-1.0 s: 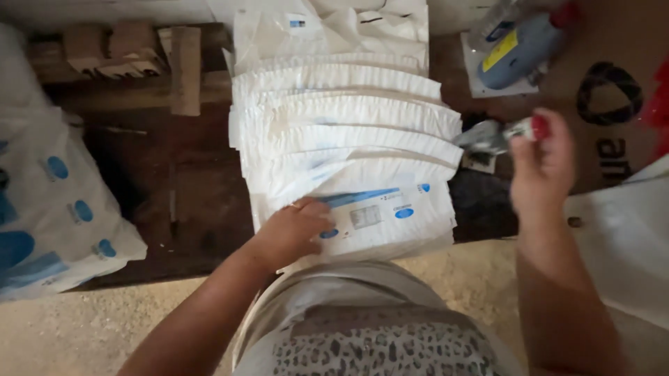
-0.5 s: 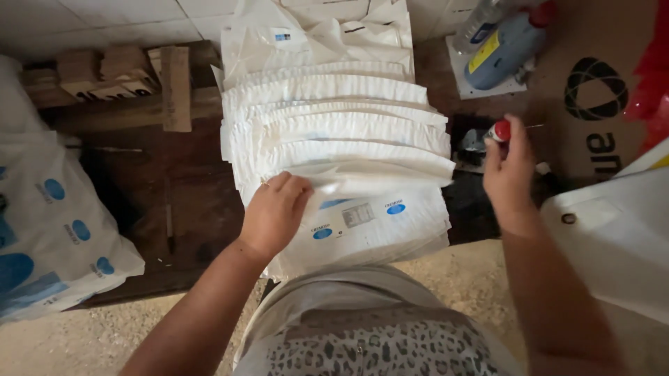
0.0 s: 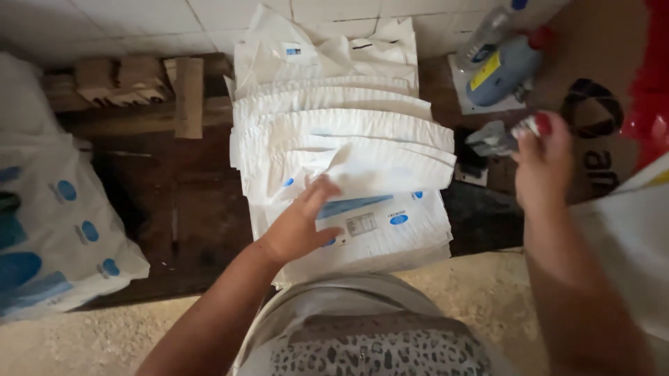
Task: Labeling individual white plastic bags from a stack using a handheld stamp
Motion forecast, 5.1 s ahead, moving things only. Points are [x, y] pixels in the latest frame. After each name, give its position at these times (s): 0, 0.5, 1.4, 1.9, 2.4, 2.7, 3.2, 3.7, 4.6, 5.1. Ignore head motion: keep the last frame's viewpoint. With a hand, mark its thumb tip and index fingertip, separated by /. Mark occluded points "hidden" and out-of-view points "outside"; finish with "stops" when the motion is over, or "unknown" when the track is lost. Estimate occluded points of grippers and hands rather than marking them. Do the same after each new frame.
red-handled metal stamp: [507, 134] [396, 193] [430, 173] [499, 148] [492, 143] [485, 161] [417, 197] [458, 214] [422, 178] [499, 141]
white plastic bag with blue print: [361, 225] [361, 225] [359, 220] [361, 198] [358, 179] [357, 182] hidden hidden hidden hidden
white plastic bag with blue print: hidden hidden hidden hidden [362, 235] [362, 235] [362, 235] [358, 233] [359, 224] [358, 196]
left hand: [340, 231]/[339, 194] [326, 246]/[324, 233] [330, 272]/[345, 245] [331, 236]/[328, 236] [321, 200]/[315, 182] [332, 258]/[342, 219] [328, 262]/[325, 248] [329, 235]/[334, 230] [355, 268]/[363, 235] [324, 239]/[335, 242]
right hand: [524, 133]/[544, 115] [394, 198]/[399, 173] [438, 171]/[451, 147] [508, 151]/[522, 129] [491, 144]/[511, 123] [510, 156]/[517, 142] [430, 201]/[436, 174] [472, 224]/[484, 193] [432, 176]/[441, 149] [509, 142]/[525, 120]

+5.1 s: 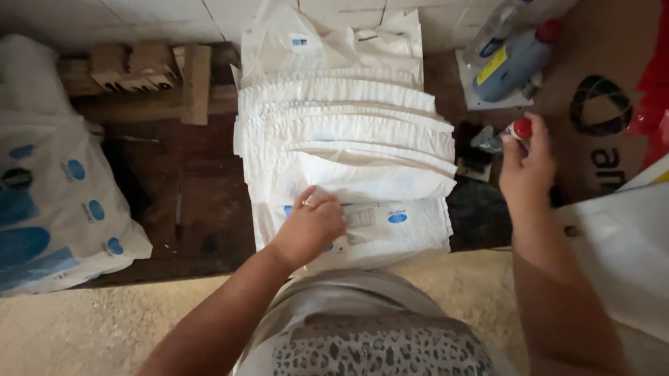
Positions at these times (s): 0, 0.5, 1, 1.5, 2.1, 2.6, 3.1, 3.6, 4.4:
red-handled metal stamp: [501, 136] [494, 135] [435, 189] [408, 192] [507, 137] [500, 138] [470, 174] [389, 190] [475, 184]
white plastic bag with blue print: [358, 188] [357, 168] [355, 168] [359, 171] hidden hidden hidden hidden hidden
white plastic bag with blue print: hidden [359, 228] [359, 228] [359, 228] [362, 225] [361, 227] [356, 200] [355, 150] [355, 167]
left hand: [322, 228]/[332, 232] [333, 194]/[328, 190] [346, 218]/[354, 168] [332, 263]/[346, 237] [319, 272]/[349, 235] [334, 245]/[336, 245] [321, 177]/[327, 171] [311, 136]/[308, 138] [322, 242]/[331, 216]
right hand: [510, 138]/[527, 115] [497, 141]/[511, 120] [444, 188]/[458, 160] [415, 192]/[424, 166] [516, 140]/[530, 118] [512, 134]/[526, 118] [503, 166]/[503, 149] [386, 195]/[395, 170] [491, 174]/[497, 159]

